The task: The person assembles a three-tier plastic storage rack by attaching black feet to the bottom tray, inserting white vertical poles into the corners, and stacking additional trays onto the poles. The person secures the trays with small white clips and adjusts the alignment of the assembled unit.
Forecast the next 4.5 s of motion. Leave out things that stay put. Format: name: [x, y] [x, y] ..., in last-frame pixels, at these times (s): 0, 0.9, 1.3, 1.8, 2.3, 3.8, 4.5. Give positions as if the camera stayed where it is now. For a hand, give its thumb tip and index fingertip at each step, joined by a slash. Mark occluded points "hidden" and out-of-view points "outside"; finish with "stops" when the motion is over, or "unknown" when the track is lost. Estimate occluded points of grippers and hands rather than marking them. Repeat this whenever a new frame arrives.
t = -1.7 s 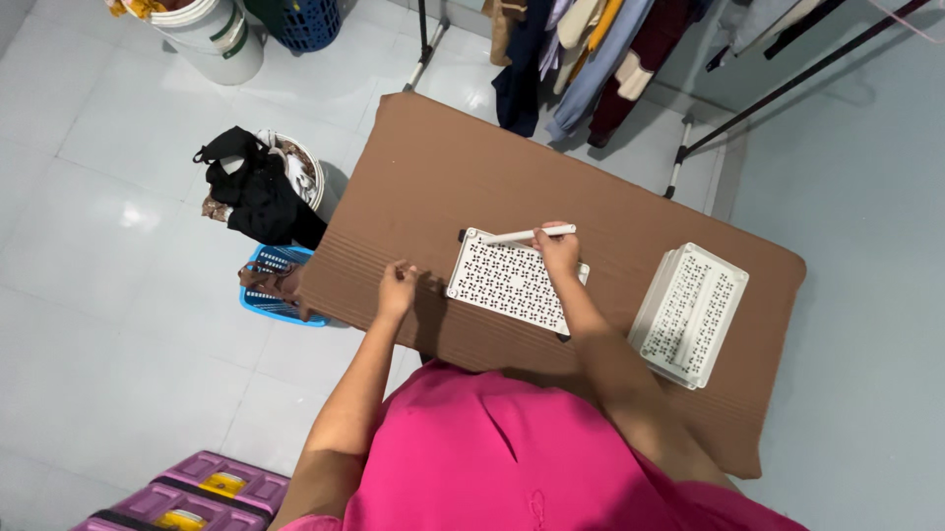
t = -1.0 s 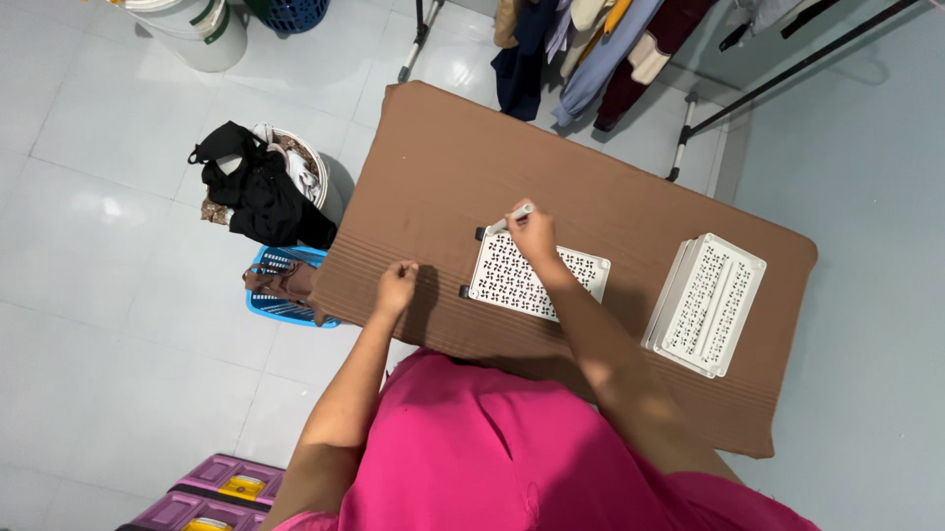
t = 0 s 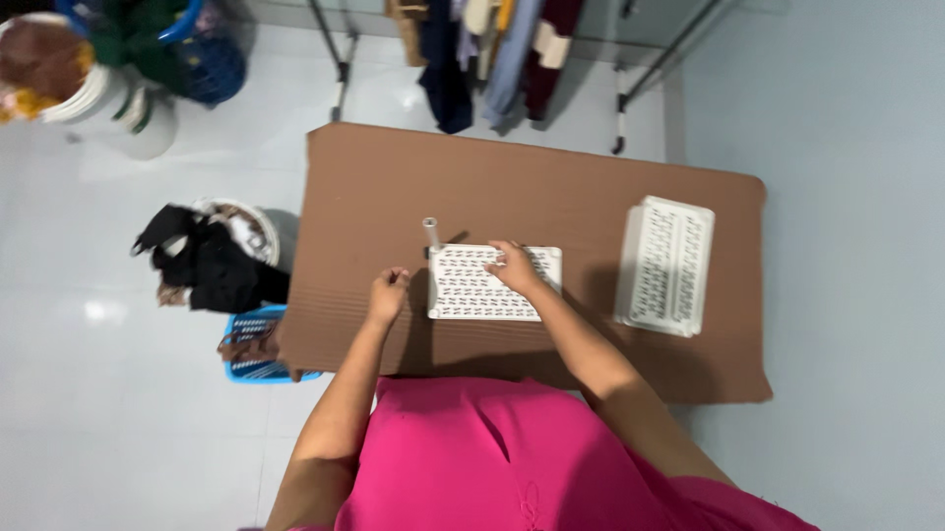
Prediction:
white plastic pole: [675, 267] [675, 267] [683, 251] [623, 252] [617, 247] [569, 233] [569, 233]
left hand: [406, 267]/[407, 268] [537, 278]/[533, 278] [548, 279]/[544, 276] [558, 282]/[552, 280] [495, 309]/[485, 296] [502, 309]/[488, 295] [548, 316]/[536, 303]
right hand: [484, 267]/[489, 241] [667, 291]/[679, 283] [679, 283]/[684, 280] [650, 264]/[650, 262] [642, 241]/[643, 239] [653, 253]/[669, 253] [689, 297]/[706, 285]

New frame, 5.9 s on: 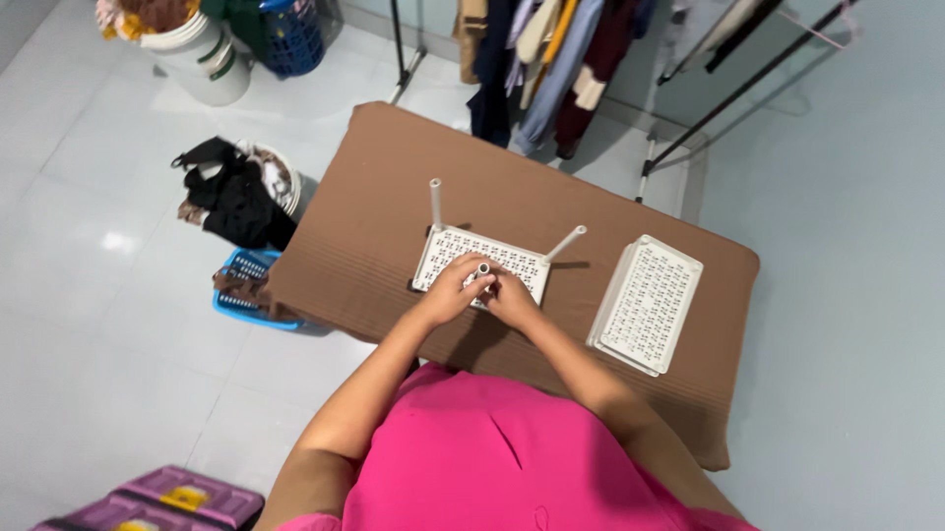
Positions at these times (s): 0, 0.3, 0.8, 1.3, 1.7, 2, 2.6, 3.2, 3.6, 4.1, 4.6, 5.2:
white plastic pole: [483, 276] [456, 263] [453, 272] [420, 272] [417, 280] [418, 282] [403, 271] stops
white plastic pole: hidden hidden hidden hidden hidden hidden hidden hidden hidden [625, 291] [613, 276] [570, 283]
left hand: [489, 280]/[495, 264] [393, 260]/[391, 246] [332, 277]/[336, 273] [337, 273]/[341, 268] [367, 268]/[374, 263] [381, 268]/[386, 264] [400, 252]/[402, 239] [485, 281]/[486, 274] [491, 298]/[492, 295] [496, 314]/[498, 308] [564, 301]/[562, 288] [560, 264]/[554, 253]
right hand: [482, 291]/[481, 276] [441, 265]/[447, 259] [442, 264]/[452, 260] [395, 271]/[402, 262] [393, 282]/[399, 275] [395, 282]/[400, 274] [442, 290]/[446, 271] [584, 323]/[592, 317] [603, 300]/[608, 304] [604, 309]/[608, 313] [607, 315]/[611, 306] [600, 315]/[597, 301]

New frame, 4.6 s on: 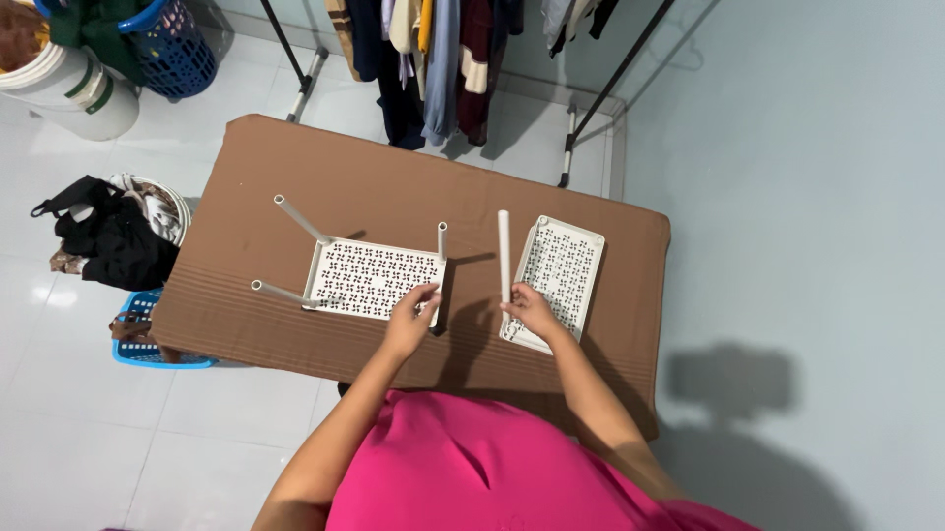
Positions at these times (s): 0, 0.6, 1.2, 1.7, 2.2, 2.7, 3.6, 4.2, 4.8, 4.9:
white plastic pole: [282, 294] [282, 294] [282, 294] [282, 294] [265, 287] [260, 288] [281, 296] stops
white plastic pole: [505, 263] [448, 279] [450, 298] [434, 300] [411, 311] [414, 311] [427, 316] stops
left hand: [439, 299]/[438, 285] [415, 264]/[410, 252] [371, 320]/[368, 309] [340, 315]/[344, 313] [297, 296]/[275, 288] [274, 287]/[270, 290] [351, 316]/[351, 319] [416, 325]/[406, 293] [439, 323]/[433, 305] [434, 318]/[431, 300]
right hand: [499, 304]/[503, 294] [490, 306]/[488, 291] [449, 294]/[454, 290] [431, 301]/[437, 299] [404, 314]/[410, 310] [405, 314]/[410, 310] [536, 330]/[539, 335] [563, 340]/[570, 339] [578, 329]/[578, 331] [584, 325]/[584, 326]

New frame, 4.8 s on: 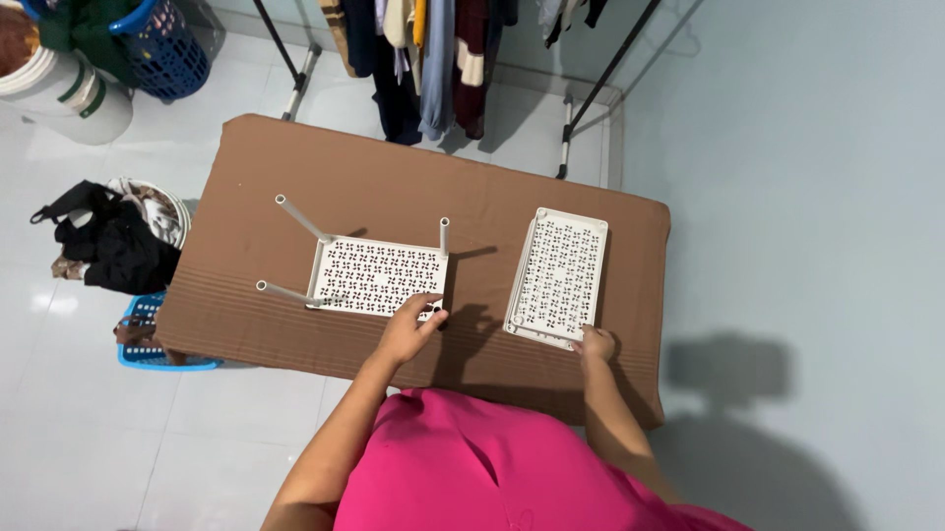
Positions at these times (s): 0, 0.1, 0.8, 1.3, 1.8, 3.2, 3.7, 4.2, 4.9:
white perforated plastic tray: [561, 276] [564, 275] [566, 226] [503, 269] [476, 278] [353, 251] [368, 247] [361, 251] [343, 251]
left hand: [445, 315]/[438, 298] [440, 311]/[436, 293] [481, 261]/[477, 236] [448, 243]/[451, 213] [370, 275]/[351, 252] [254, 218]/[270, 231] [280, 211]/[286, 229] [275, 196]/[275, 188] [329, 195]/[326, 181]
right hand: [584, 318]/[584, 321] [590, 314]/[590, 316] [639, 284]/[640, 275] [618, 273]/[628, 264] [576, 265]/[595, 274] [430, 260]/[442, 246] [437, 255]/[448, 245] [433, 259]/[445, 248] [422, 258]/[431, 246]

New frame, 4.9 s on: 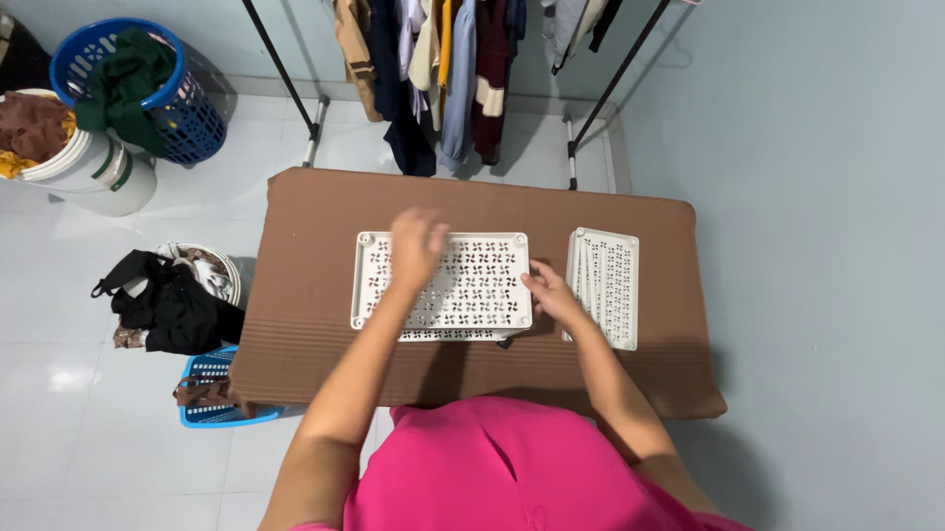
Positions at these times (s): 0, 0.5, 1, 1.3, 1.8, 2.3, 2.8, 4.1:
white perforated plastic tray: [442, 280] [461, 278] [475, 268] [474, 265] [468, 275] [458, 282] [465, 282] [471, 280]
left hand: [442, 229]/[436, 216] [527, 236]/[504, 241] [527, 234]/[505, 241] [526, 237]/[504, 244] [525, 241]/[501, 248] [525, 242]/[502, 243] [521, 238]/[504, 241] [530, 245]/[507, 244]
right hand: [524, 277]/[525, 263] [527, 263]/[523, 254] [510, 261]/[503, 252] [515, 260]/[508, 253] [517, 261]/[510, 254] [516, 262]/[515, 264] [517, 258]/[510, 246] [520, 264]/[517, 254]

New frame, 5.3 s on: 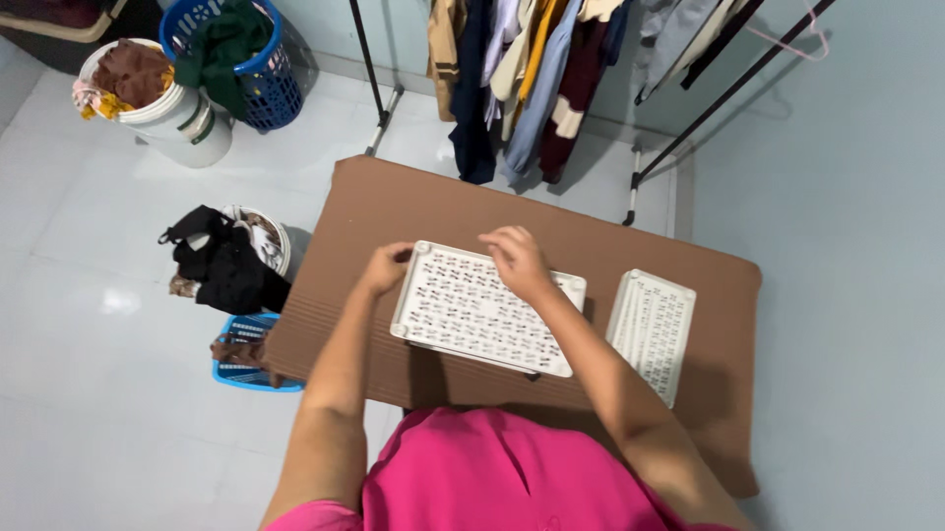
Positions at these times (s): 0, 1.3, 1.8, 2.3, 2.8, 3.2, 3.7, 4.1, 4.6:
left hand: [419, 263]/[422, 248] [409, 308]/[422, 288] [408, 326]/[413, 314] [404, 309]/[407, 302] [510, 350]/[511, 336] [557, 363]/[564, 347] stops
right hand: [492, 247]/[484, 239] [419, 290]/[423, 278] [421, 334]/[423, 331] [424, 338]/[427, 331] [581, 334]/[575, 328] [565, 355]/[553, 342] [569, 349]/[557, 340] [567, 349]/[550, 345] [567, 345]/[549, 345]

